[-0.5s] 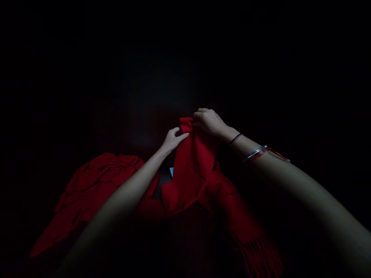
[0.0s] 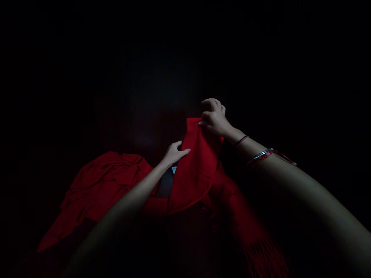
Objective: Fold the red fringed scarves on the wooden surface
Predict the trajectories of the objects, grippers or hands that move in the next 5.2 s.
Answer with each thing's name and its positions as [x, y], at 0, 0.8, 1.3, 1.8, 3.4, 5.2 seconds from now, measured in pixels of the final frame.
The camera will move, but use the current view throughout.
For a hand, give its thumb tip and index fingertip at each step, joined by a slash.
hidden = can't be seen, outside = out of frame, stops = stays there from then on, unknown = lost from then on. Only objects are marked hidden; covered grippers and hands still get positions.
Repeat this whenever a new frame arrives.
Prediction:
red fringed scarf: [197, 161] [206, 151] [174, 111] [179, 164] [203, 165] [190, 194]
left hand: [190, 148]/[189, 143] [199, 168]/[196, 163] [151, 91]/[154, 93] [156, 164]/[158, 159] [182, 164]/[182, 163] [187, 170]/[185, 168]
right hand: [199, 121]/[199, 120] [214, 107]/[213, 103] [229, 80]/[228, 86] [218, 113]/[219, 115] [234, 101]/[237, 100] [236, 171]/[238, 173]

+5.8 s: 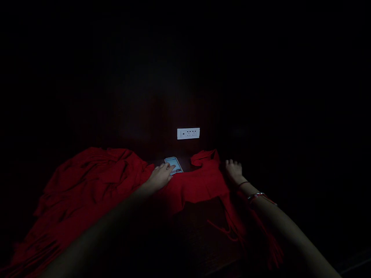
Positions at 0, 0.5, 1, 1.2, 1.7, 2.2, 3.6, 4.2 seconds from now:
red fringed scarf: [183, 188] [153, 202] [150, 194] [152, 188] [152, 197] [159, 195] [152, 204] [150, 204]
left hand: [170, 177]/[174, 170] [94, 244]/[107, 226] [109, 164]/[114, 159] [104, 169]/[110, 163] [119, 227]/[121, 209] [135, 226]/[134, 204] [104, 231]/[116, 222] [108, 210]/[113, 192]
right hand: [226, 166]/[226, 165] [158, 203]/[150, 192] [174, 199]/[165, 190] [194, 174]/[187, 170] [158, 201]/[149, 193] [207, 164]/[204, 163] [162, 197]/[164, 195] [157, 197]/[153, 193]

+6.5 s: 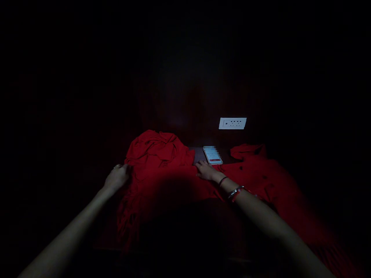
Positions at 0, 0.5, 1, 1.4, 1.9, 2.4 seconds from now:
red fringed scarf: [188, 184] [195, 186] [199, 184] [202, 183] [199, 184] [211, 180]
right hand: [197, 175]/[195, 166] [263, 175]/[264, 171] [258, 169]/[253, 165] [269, 164]/[265, 164] [265, 166]/[263, 163] [312, 130]/[298, 132]

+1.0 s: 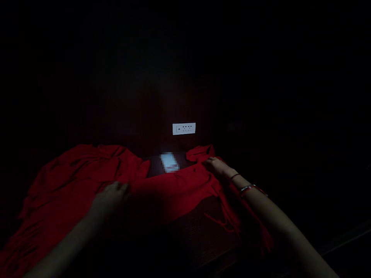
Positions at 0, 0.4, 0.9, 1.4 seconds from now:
red fringed scarf: [154, 199] [159, 196] [158, 198] [165, 191]
left hand: [138, 193]/[140, 188] [154, 199]/[159, 189] unknown
right hand: [209, 167]/[205, 164] [216, 161]/[214, 162] [214, 163]/[212, 161] [236, 130]/[229, 132]

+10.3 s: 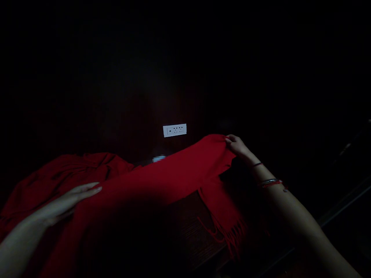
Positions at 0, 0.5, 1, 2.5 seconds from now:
red fringed scarf: [148, 189] [138, 196] [141, 210] [148, 209]
left hand: [104, 186]/[103, 188] [105, 161]/[109, 161] [121, 194]/[116, 194] unknown
right hand: [224, 140]/[221, 141] [207, 190]/[203, 166] [216, 183]/[212, 167] [216, 173]/[213, 154]

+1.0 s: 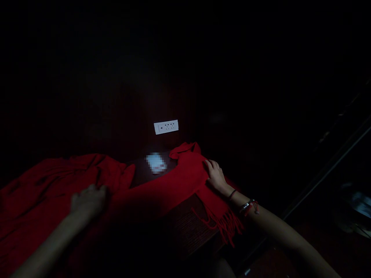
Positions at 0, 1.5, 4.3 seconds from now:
red fringed scarf: [136, 207] [144, 206] [165, 196]
right hand: [209, 176]/[205, 161] [208, 167]/[205, 148] [221, 163]/[219, 154]

